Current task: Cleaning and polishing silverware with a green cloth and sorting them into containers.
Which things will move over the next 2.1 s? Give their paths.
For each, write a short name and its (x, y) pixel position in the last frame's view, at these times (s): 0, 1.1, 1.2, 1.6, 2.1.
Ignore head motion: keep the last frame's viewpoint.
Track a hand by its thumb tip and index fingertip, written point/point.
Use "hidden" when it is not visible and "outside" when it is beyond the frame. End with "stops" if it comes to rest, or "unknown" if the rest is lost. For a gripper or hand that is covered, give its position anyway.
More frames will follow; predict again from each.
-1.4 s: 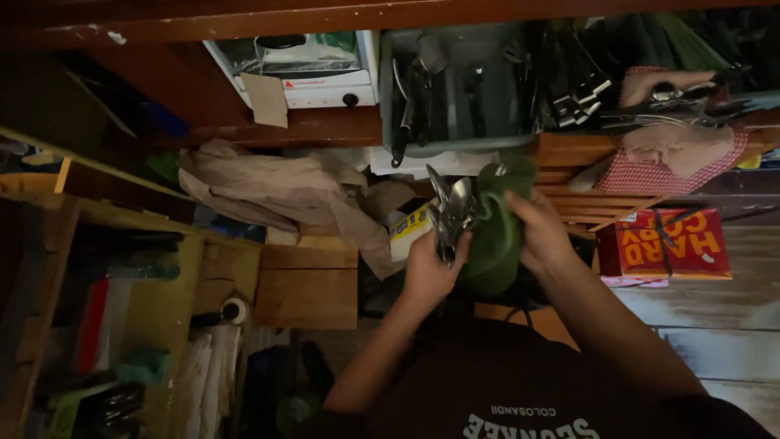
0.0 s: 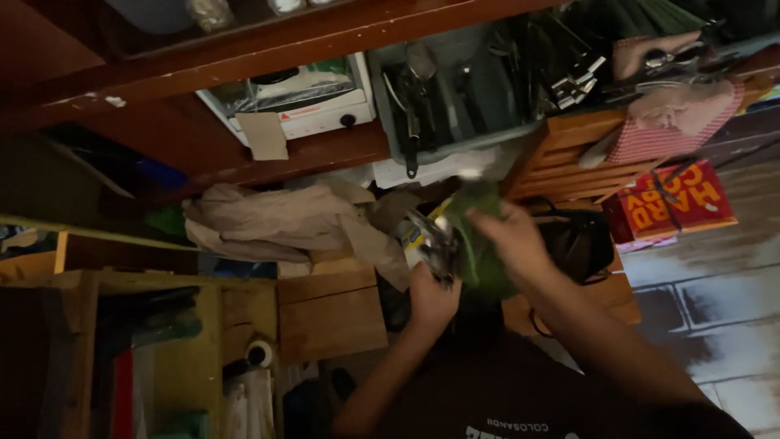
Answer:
green cloth: (479, 244) (494, 163) (497, 164) (499, 160) (560, 237)
bunch of silverware: (435, 248) (417, 249) (414, 249) (413, 237) (400, 226)
left hand: (460, 264)/(450, 267) (435, 240)/(444, 247) (431, 240)/(440, 246) (426, 224)/(436, 228) (385, 204)/(403, 209)
right hand: (475, 213)/(469, 208) (478, 115)/(483, 112) (479, 115)/(483, 112) (474, 110)/(484, 109) (571, 185)/(561, 188)

